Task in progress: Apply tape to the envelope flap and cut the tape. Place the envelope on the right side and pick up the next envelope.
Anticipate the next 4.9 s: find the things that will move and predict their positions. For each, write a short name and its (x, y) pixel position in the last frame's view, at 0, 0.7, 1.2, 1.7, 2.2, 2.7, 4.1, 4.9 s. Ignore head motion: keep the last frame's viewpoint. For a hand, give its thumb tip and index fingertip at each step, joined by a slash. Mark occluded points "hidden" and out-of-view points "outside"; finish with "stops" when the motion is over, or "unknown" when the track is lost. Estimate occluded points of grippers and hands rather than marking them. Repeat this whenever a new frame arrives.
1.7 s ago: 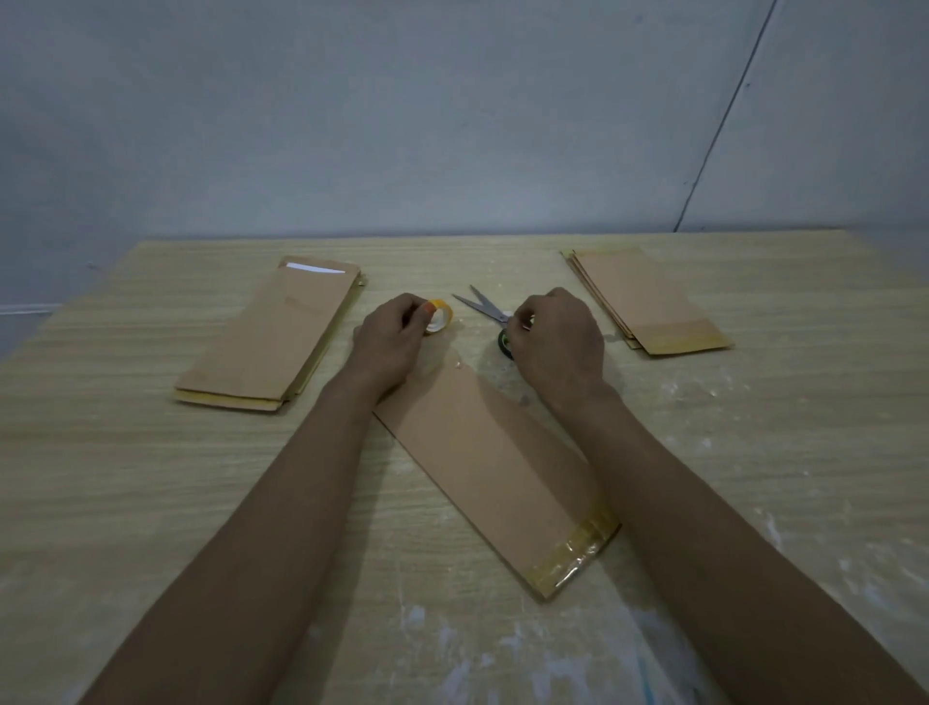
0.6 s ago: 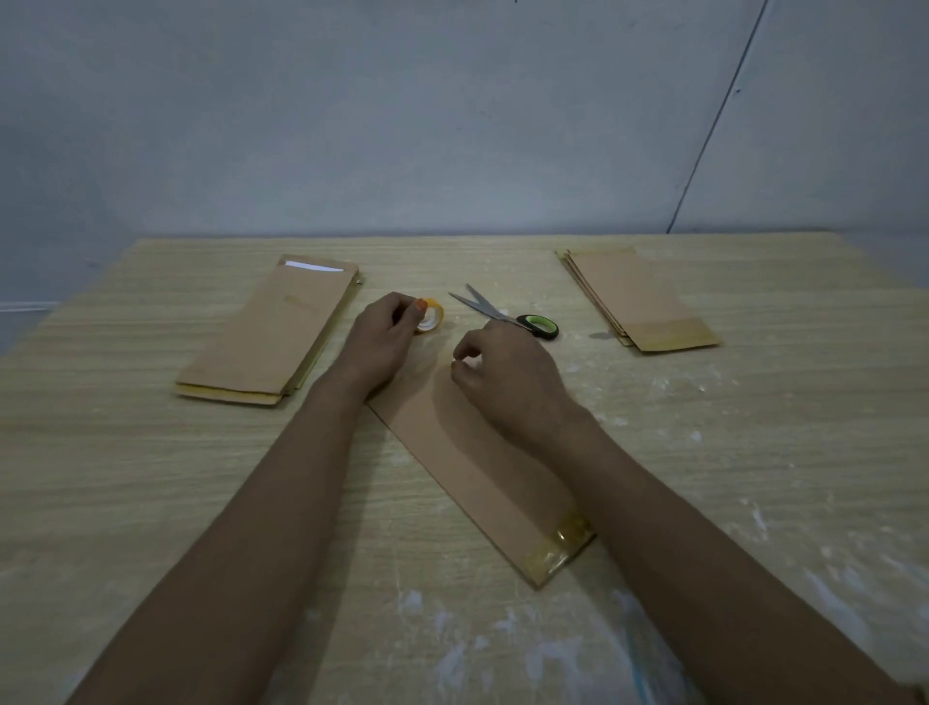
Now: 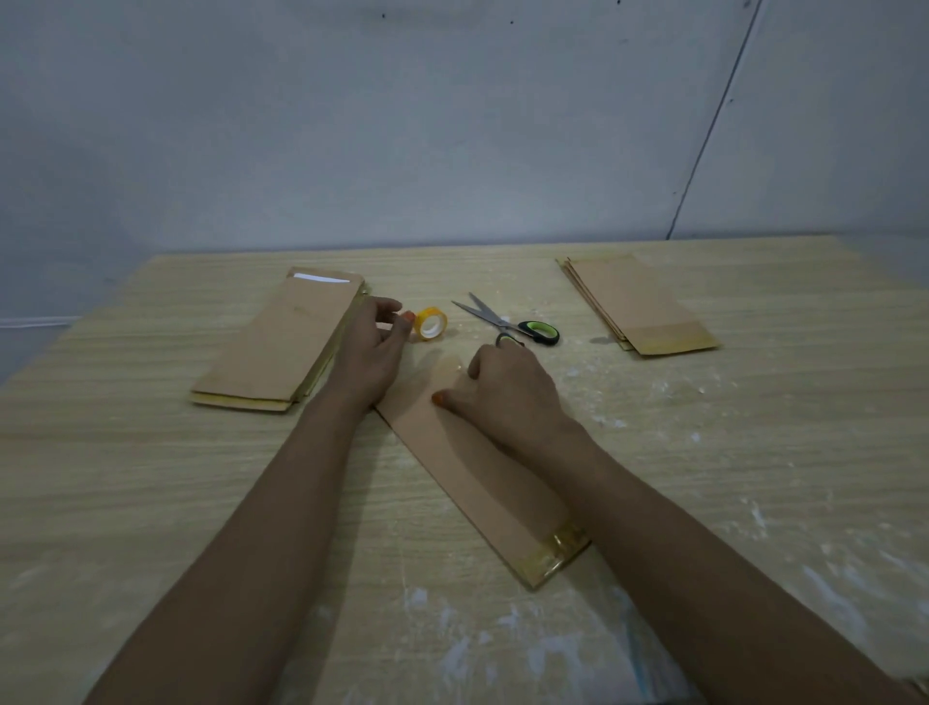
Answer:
brown paper envelope: (482, 465) (488, 467) (486, 450) (497, 446) (475, 428) (477, 424) (637, 277) (624, 286)
left hand: (405, 311)/(400, 307) (433, 372)/(421, 373) (432, 347)/(428, 342) (432, 332)/(428, 328) (407, 318)/(393, 311) (404, 312)/(424, 325) (549, 315)/(553, 296) (559, 333)/(565, 320)
right hand: (435, 392)/(474, 372) (447, 388)/(486, 349) (471, 330)/(477, 311) (489, 317)/(483, 324) (507, 309)/(499, 314) (512, 304)/(503, 311) (608, 302)/(667, 276) (596, 311)/(662, 270)

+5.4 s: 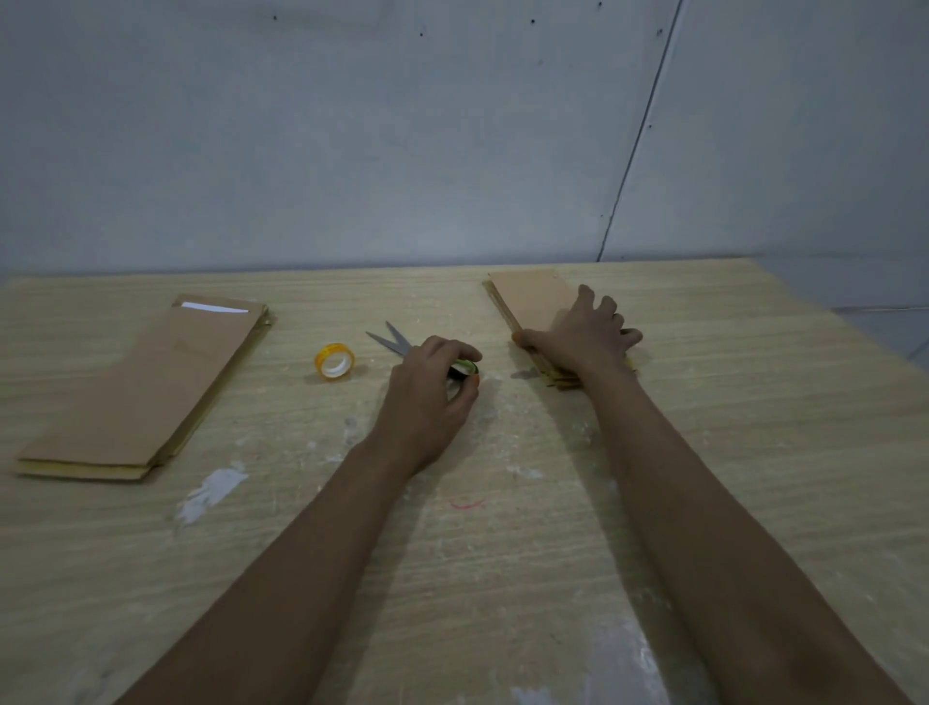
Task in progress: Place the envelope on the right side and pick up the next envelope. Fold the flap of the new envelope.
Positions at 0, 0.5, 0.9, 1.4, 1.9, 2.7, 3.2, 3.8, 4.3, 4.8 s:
brown paper envelope: (546, 311) (554, 330) stops
brown paper envelope: (157, 381) (157, 381) (157, 381) (169, 362) (177, 370) (209, 393) (276, 478) (359, 493) (361, 497) (371, 488)
left hand: (473, 373)/(480, 361) (444, 375)/(453, 360) (340, 394)/(343, 372) (193, 400)/(173, 372) (207, 398)/(171, 376) (167, 373)/(163, 375) (188, 392)/(169, 371) (181, 405)/(158, 386) (166, 407)/(158, 391) (226, 377)/(223, 364)
right hand: (515, 335)/(587, 289) (491, 320)/(498, 320) (409, 368)/(413, 379) (323, 423)/(328, 431) (276, 401)/(249, 393) (229, 400)/(229, 397) (306, 435)/(271, 425) (364, 440)/(332, 425) (361, 443)/(334, 429) (371, 441)/(348, 418)

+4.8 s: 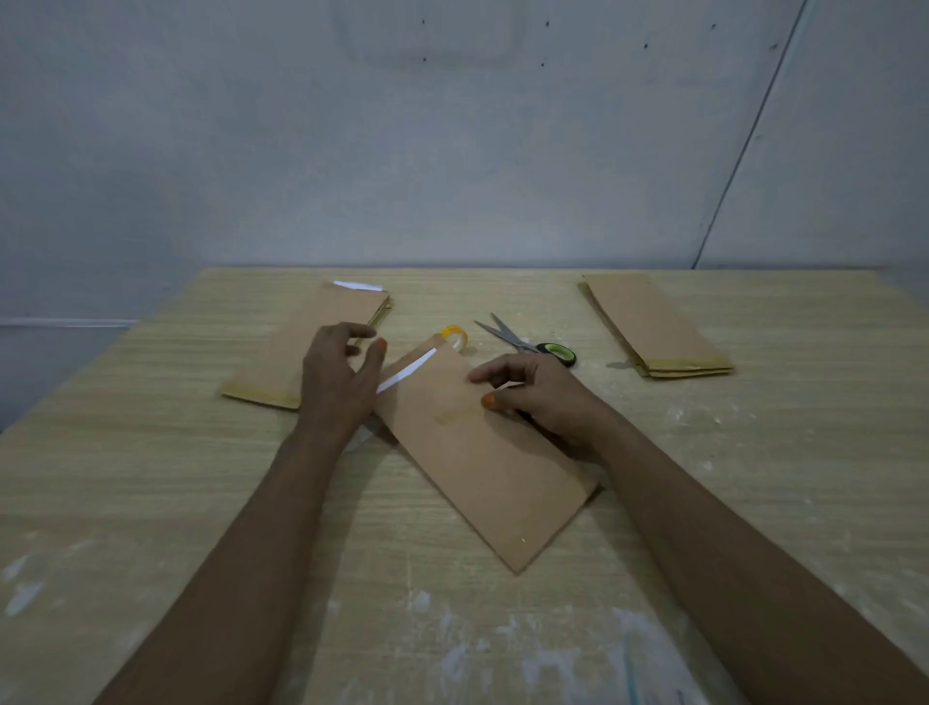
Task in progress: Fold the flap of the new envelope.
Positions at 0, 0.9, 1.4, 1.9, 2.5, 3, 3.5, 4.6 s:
brown paper envelope: (482, 445) (518, 448) (510, 482) (500, 492) (494, 484) (493, 481) (495, 484) (485, 484)
left hand: (375, 342)/(373, 333) (436, 353)/(447, 369) (445, 365)/(458, 373) (451, 363)/(459, 378) (466, 382)/(461, 379) (479, 385)/(462, 387) (476, 386)/(466, 389) (465, 385)/(449, 353)
right hand: (487, 404)/(470, 382) (495, 387)/(485, 348) (486, 392)/(481, 362) (484, 392)/(493, 380) (488, 387)/(496, 379) (486, 385)/(497, 382) stops

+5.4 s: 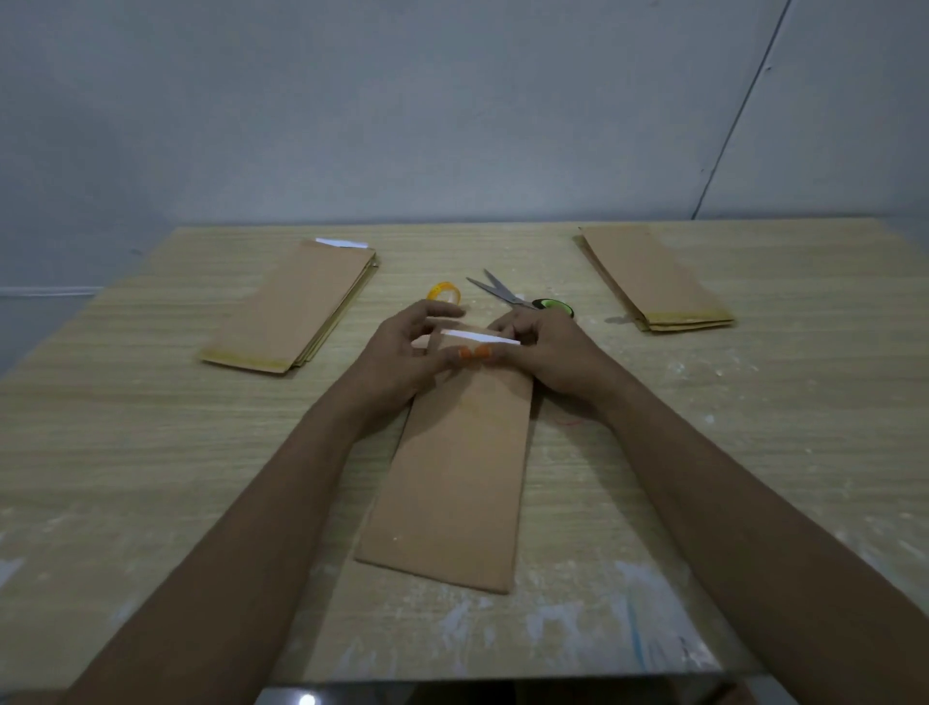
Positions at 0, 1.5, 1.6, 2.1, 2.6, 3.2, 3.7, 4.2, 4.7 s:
brown paper envelope: (462, 451) (467, 464) (467, 464) (485, 443) (471, 439) (471, 448) (488, 460) (475, 460) (491, 449)
left hand: (471, 354)/(464, 320) (464, 363)/(454, 317) (467, 363)/(454, 317) (456, 346)/(442, 313) (453, 346)/(435, 319) (447, 343)/(429, 337) (458, 343)/(454, 368) (462, 352)/(465, 356) (463, 374)/(463, 358)
right hand: (482, 351)/(491, 356) (474, 389)/(472, 369) (474, 388)/(475, 372) (478, 347)/(478, 322) (487, 346)/(482, 327) (492, 344)/(484, 332) (482, 344)/(475, 347) (472, 339)/(474, 349) (481, 326)/(481, 343)

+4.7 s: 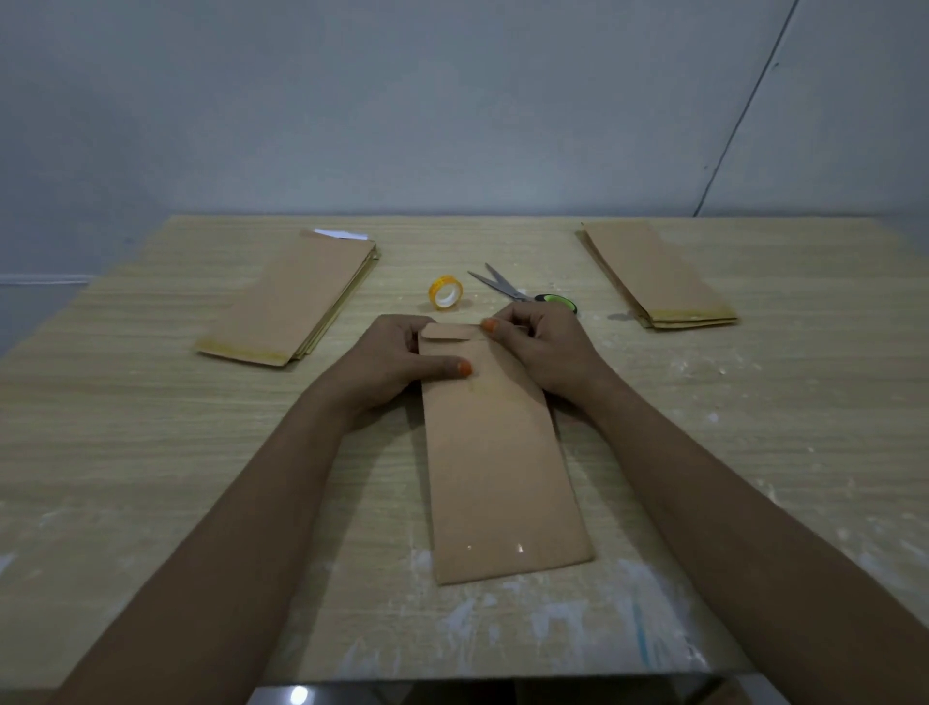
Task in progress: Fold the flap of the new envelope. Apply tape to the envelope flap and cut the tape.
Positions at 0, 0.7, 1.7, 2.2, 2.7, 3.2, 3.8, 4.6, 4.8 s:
small yellow tape roll: (446, 292) (446, 292) (446, 292) (446, 292) (446, 292) (469, 266) (502, 296) (511, 305) (510, 302)
left hand: (467, 370)/(466, 353) (449, 334)/(445, 350) (447, 357)/(422, 361) (458, 361)/(464, 346) (438, 301)/(419, 276) (455, 274)/(457, 276) (489, 306)/(499, 302) (501, 313)/(510, 303) (500, 313)/(507, 303)
right hand: (485, 321)/(485, 338) (481, 333)/(482, 341) (518, 364)/(513, 370) (509, 350)/(496, 346) (511, 331)/(497, 324) (524, 311)/(508, 302) (523, 296)/(505, 290) (524, 296)/(517, 299) (528, 291)/(520, 296)

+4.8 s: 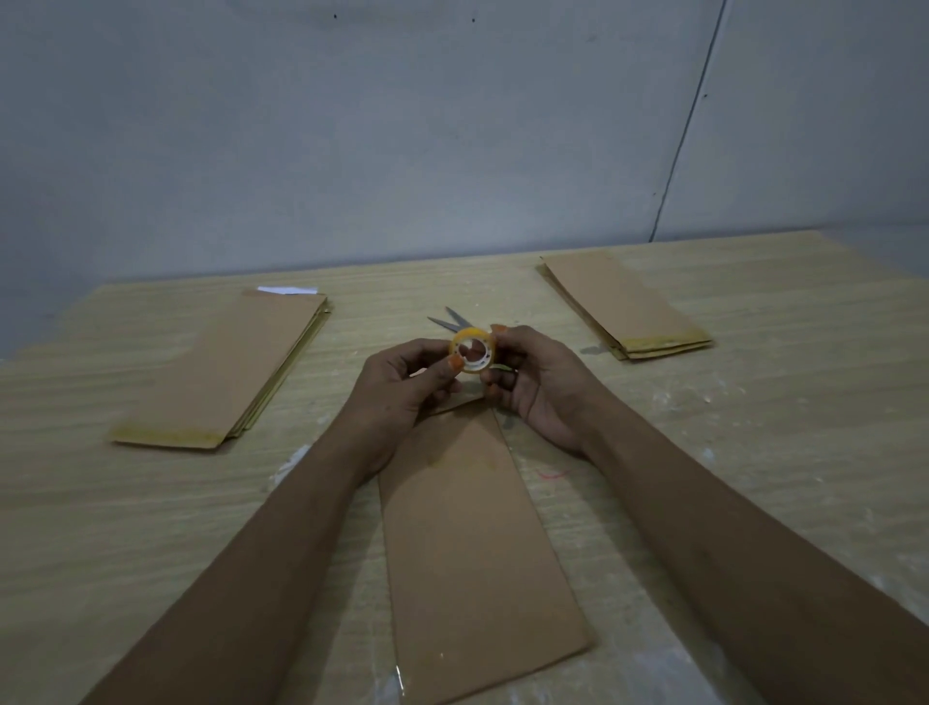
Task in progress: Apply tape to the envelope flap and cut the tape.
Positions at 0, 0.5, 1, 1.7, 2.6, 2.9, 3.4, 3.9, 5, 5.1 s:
small yellow tape roll: (472, 349) (467, 348) (465, 352) (466, 359) (451, 359) (441, 366) (440, 379) (435, 398) (421, 387) (423, 387)
left hand: (463, 362)/(469, 350) (464, 366)/(464, 360) (469, 376)/(464, 363) (466, 383)/(466, 365) (457, 356)/(449, 360) (454, 363)/(440, 367) (459, 377)/(443, 379) (450, 388)/(429, 389) (446, 396)/(425, 376) (445, 397)/(426, 375)
right hand: (490, 335)/(482, 342) (497, 336)/(489, 348) (484, 344)/(483, 339) (479, 352)/(482, 345) (479, 350)/(477, 356) (477, 357)/(505, 332) (480, 377)/(495, 348) (478, 393)/(488, 364) (484, 397)/(480, 370) (480, 396)/(478, 369)

